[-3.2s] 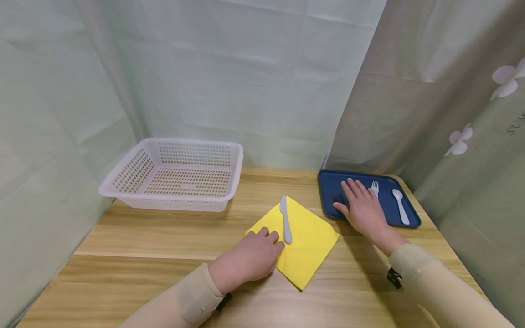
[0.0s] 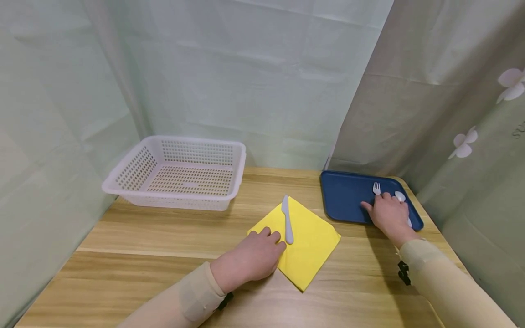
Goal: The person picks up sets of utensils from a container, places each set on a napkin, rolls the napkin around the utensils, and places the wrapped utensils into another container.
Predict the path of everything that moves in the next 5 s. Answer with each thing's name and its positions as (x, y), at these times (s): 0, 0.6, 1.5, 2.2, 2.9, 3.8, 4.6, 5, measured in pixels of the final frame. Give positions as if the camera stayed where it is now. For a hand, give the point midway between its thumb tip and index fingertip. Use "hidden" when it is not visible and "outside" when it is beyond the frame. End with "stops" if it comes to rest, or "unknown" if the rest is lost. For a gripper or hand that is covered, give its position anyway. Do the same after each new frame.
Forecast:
white plastic fork: (377, 190) (375, 191) (371, 193) (366, 195) (365, 195) (363, 197) stops

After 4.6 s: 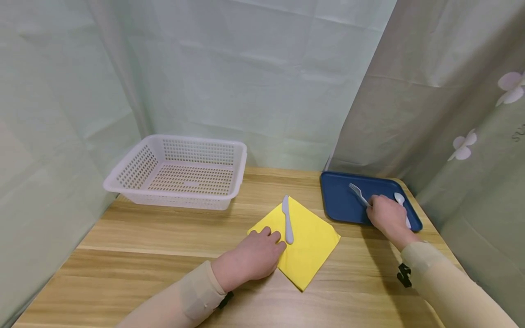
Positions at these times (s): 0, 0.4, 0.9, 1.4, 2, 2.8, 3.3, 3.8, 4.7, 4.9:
white plastic fork: (362, 198) (361, 197) (357, 197) (354, 196) (347, 195) (339, 197) (334, 198) (329, 201) (319, 205) (318, 206)
right hand: (363, 210) (362, 209) (357, 207) (353, 207) (345, 206) (335, 207) (329, 208) (324, 210) (313, 214) (310, 214)

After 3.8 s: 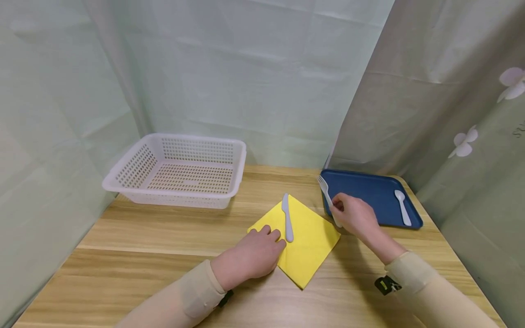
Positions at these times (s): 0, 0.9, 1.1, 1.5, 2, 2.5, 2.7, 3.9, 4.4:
white plastic fork: (329, 200) (319, 203) (317, 204) (311, 207) (306, 210) (301, 213) (301, 215) (297, 217) (294, 218)
right hand: (324, 208) (313, 212) (310, 212) (305, 214) (299, 217) (295, 219) (294, 219) (290, 220) (289, 222)

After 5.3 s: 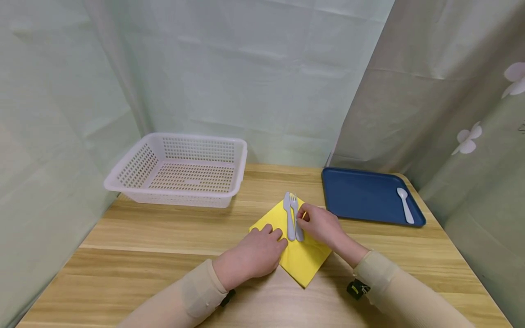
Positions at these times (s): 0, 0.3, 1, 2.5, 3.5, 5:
right hand: (291, 221) (291, 221) (291, 220) (296, 209) (305, 204) (322, 199)

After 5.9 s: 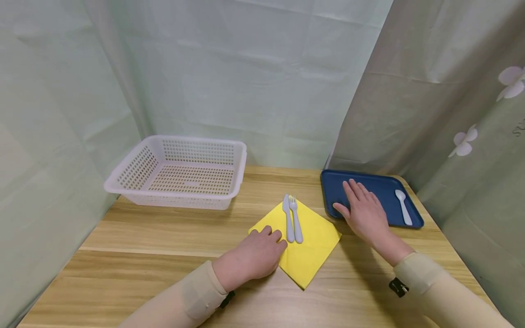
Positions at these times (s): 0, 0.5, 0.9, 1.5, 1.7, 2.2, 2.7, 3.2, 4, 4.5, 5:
right hand: (332, 196) (340, 195) (344, 194) (349, 193) (351, 193) (355, 193) (360, 195) (365, 194) (374, 196) (382, 197) (387, 199)

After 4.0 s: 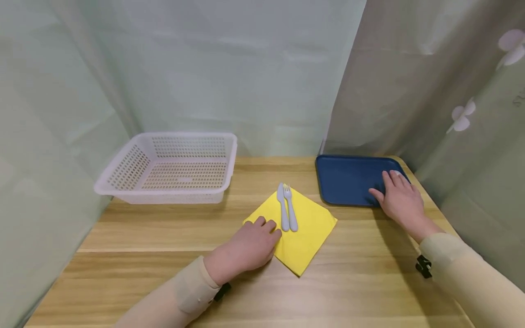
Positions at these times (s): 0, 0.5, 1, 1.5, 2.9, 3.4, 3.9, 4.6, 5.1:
white plastic spoon: (397, 173) (397, 173) (397, 173) (397, 173) (394, 178) (393, 178) (390, 177) stops
right hand: (370, 181) (377, 181) (382, 183) (386, 186) (395, 194) stops

